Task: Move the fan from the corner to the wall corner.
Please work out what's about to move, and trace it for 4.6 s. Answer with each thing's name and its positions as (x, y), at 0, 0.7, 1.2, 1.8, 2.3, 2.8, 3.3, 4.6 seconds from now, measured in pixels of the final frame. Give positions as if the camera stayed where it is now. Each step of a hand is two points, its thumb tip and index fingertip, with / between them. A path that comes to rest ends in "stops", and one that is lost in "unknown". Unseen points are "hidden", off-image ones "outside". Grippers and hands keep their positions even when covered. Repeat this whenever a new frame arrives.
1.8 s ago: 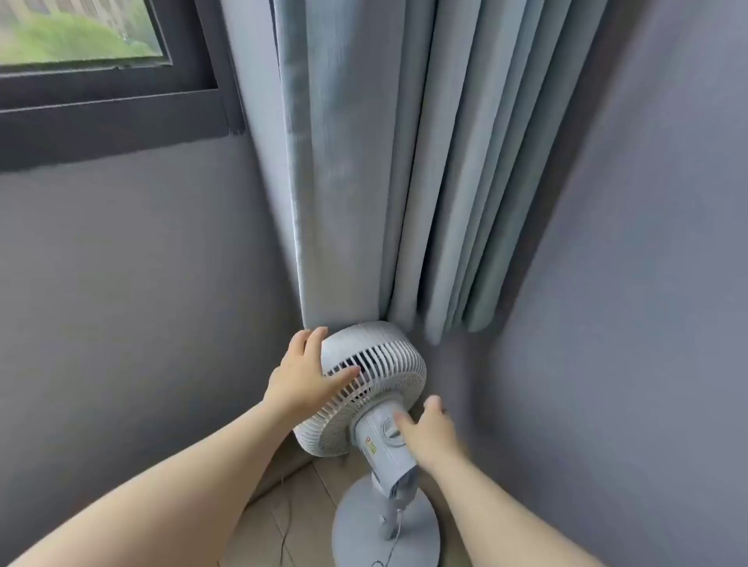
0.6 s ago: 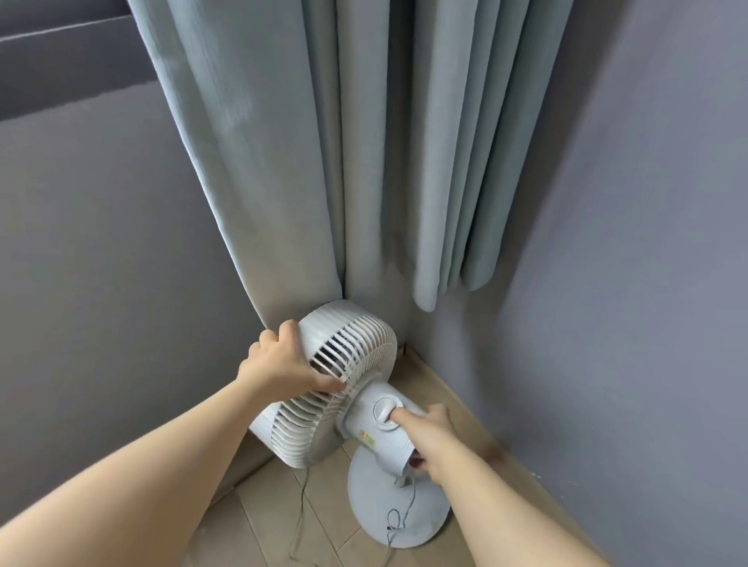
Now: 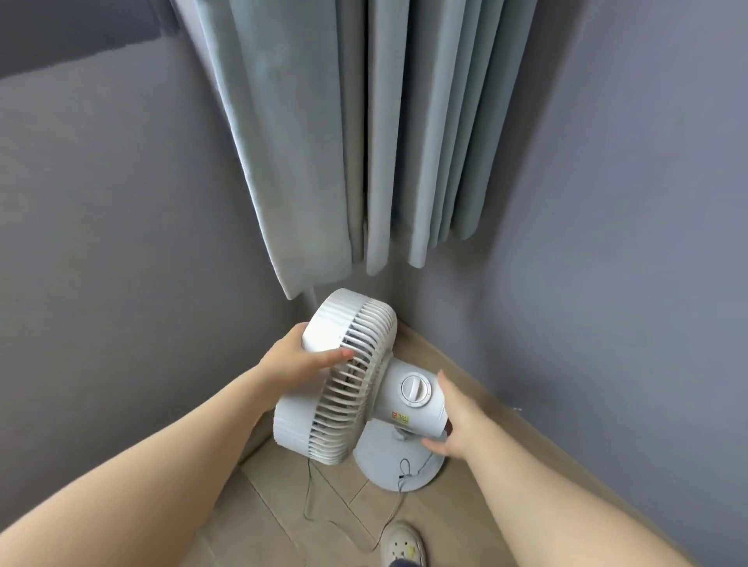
white pedestal fan: (376, 395) (480, 527) outside hidden hidden hidden hidden hidden
left hand: (354, 348)/(322, 324) (462, 426)/(455, 392) outside unknown
right hand: (434, 372)/(427, 393) (594, 529)/(560, 523) outside unknown

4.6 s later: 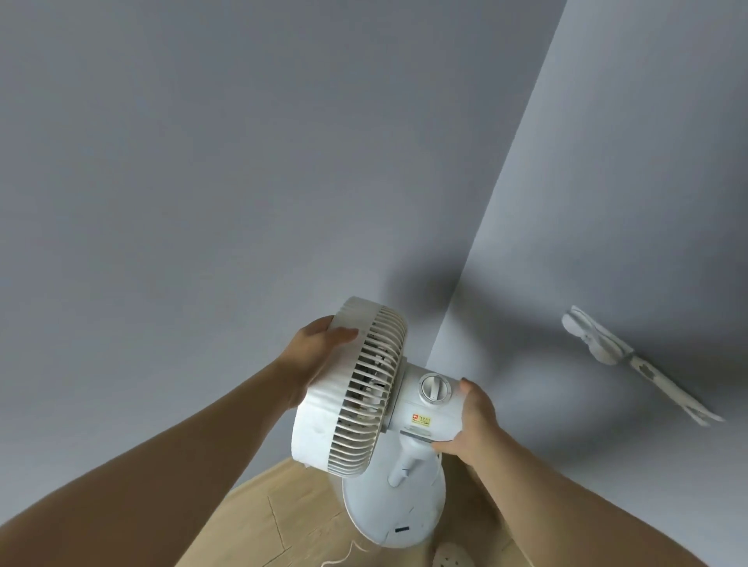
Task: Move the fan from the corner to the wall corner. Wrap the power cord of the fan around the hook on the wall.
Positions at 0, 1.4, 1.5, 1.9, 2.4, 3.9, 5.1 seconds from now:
white pedestal fan: (386, 407) (431, 358) (431, 360) (426, 363) (412, 378) (400, 378) (407, 368)
white fan power cord: (351, 547) (351, 547) (351, 547) (351, 547) (351, 547) (433, 418) (500, 298)
left hand: (356, 332)/(362, 325) (410, 310)/(375, 311) (412, 310)/(375, 308) (405, 315)/(371, 314) (389, 330)/(351, 334) (439, 317)/(440, 334) (450, 278)/(463, 278)
right hand: (446, 380)/(440, 389) (458, 319)/(457, 332) (457, 317)/(454, 335) (454, 316)/(452, 339) (438, 327)/(437, 345) (445, 398)/(436, 398) (477, 270)/(486, 277)

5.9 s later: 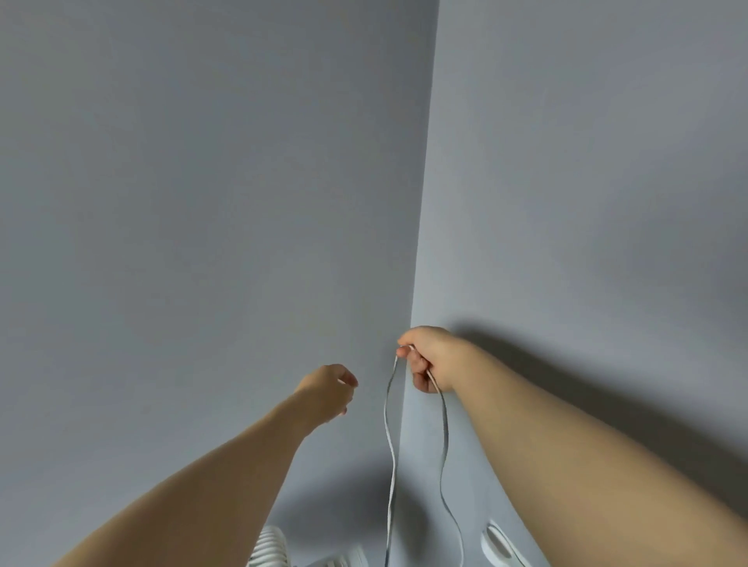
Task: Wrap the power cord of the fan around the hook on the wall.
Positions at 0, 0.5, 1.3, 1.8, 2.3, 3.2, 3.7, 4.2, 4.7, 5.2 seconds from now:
white fan power cord: (423, 367) (431, 473) outside outside outside outside outside outside outside outside
left hand: (340, 387)/(358, 387) (365, 451)/(380, 443) (373, 537)/(388, 523) outside outside/(381, 556) outside outside outside outside outside
right hand: (404, 347)/(401, 353) (416, 448)/(416, 450) (438, 540)/(427, 560) outside (441, 537)/(418, 540) outside outside outside outside (528, 566)/(513, 546)

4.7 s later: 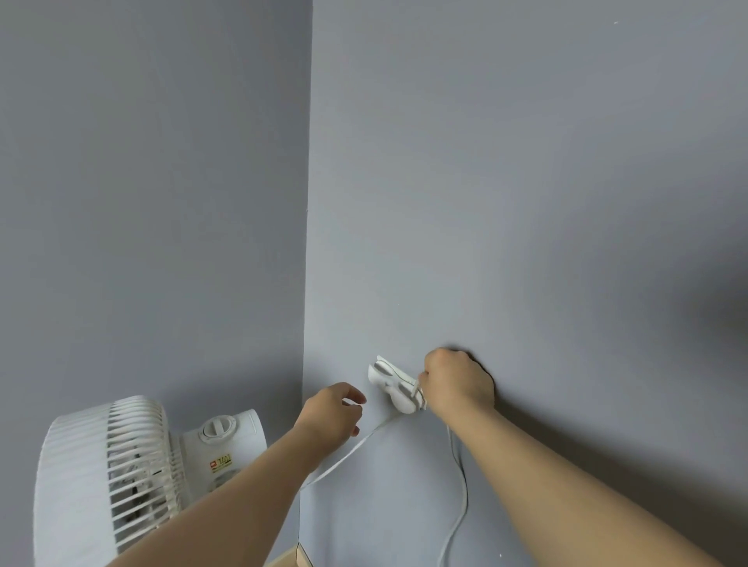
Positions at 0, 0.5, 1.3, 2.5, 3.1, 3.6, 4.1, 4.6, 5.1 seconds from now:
white fan power cord: (427, 407) (386, 399) (396, 371) (398, 371) (386, 401) (386, 409) (404, 427) (431, 427) (421, 399)
left hand: (351, 404)/(367, 400) (399, 409)/(396, 399) (333, 336)/(353, 331) (373, 338)/(376, 341) (360, 397)/(366, 388) (368, 423)/(380, 417) (400, 429)/(404, 422) (377, 382)/(387, 370) (371, 402)/(407, 387)
right hand: (438, 375)/(436, 388) (402, 361)/(389, 344) (421, 395)/(415, 393) (419, 394)/(412, 392) (416, 391)/(416, 375) (413, 389)/(416, 378) (426, 411)/(418, 413) (430, 432)/(430, 456) (432, 382)/(424, 393)

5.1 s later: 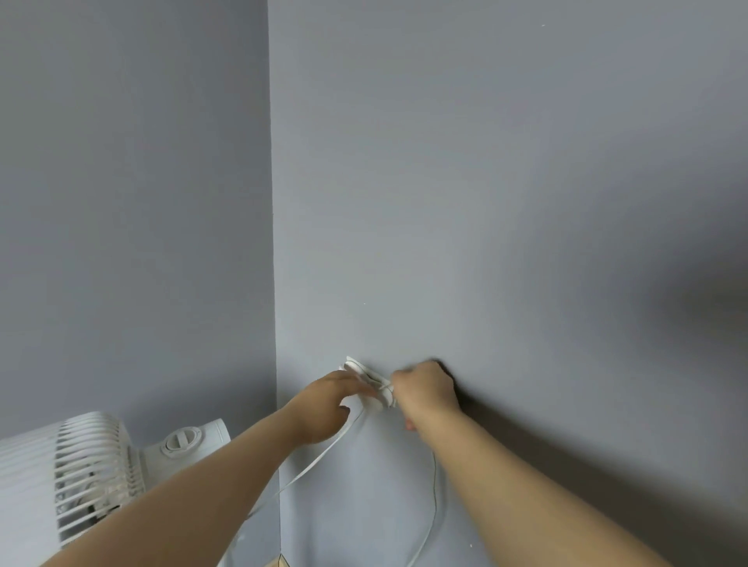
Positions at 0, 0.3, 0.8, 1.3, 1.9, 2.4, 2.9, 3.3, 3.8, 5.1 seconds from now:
white fan power cord: (388, 397) (389, 395) (372, 398) (343, 392) (363, 385) (364, 400) (354, 410) (374, 431) (393, 425) (370, 408)
left hand: (339, 403)/(375, 386) (352, 358)/(352, 365) (377, 362)/(366, 358) (329, 356)/(345, 351) (358, 353)/(331, 348) (329, 373)/(331, 390) (340, 415)/(357, 425) (359, 419)/(375, 421) (360, 397)/(380, 373) (372, 380)/(365, 367)
right hand: (398, 380)/(391, 391) (386, 361)/(368, 372) (373, 367)/(370, 365) (357, 367)/(366, 371) (385, 393)/(380, 397) (376, 388)/(387, 396) (383, 392)/(384, 391) (390, 453)/(382, 467) (410, 437)/(409, 441) (368, 371)/(375, 377)

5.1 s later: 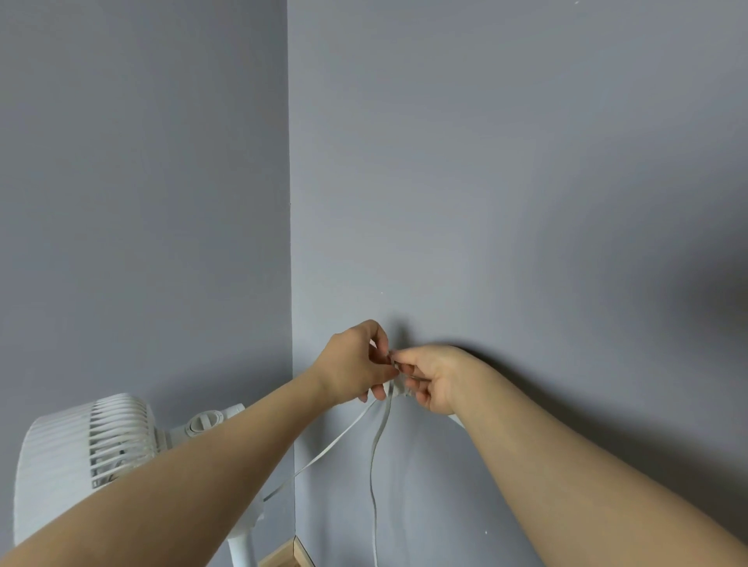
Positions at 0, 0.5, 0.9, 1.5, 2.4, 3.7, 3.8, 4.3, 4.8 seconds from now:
white fan power cord: (388, 395) (369, 378) (373, 371) (375, 374) (379, 372) (368, 386) (365, 391) (375, 407) (390, 416)
left hand: (390, 368)/(384, 354) (346, 335)/(377, 349) (355, 332)/(358, 327) (354, 359)/(340, 363) (336, 343)/(361, 331) (357, 383)/(356, 382) (354, 382)/(357, 390) (369, 398)/(373, 394) (376, 392)/(379, 391)
right hand: (386, 359)/(393, 364) (407, 373)/(400, 367) (390, 376)/(395, 379) (407, 381)/(399, 381) (402, 382)/(396, 384) (401, 378)/(397, 380) (404, 377)/(398, 379) (407, 380)/(405, 395) (393, 425)/(391, 443)

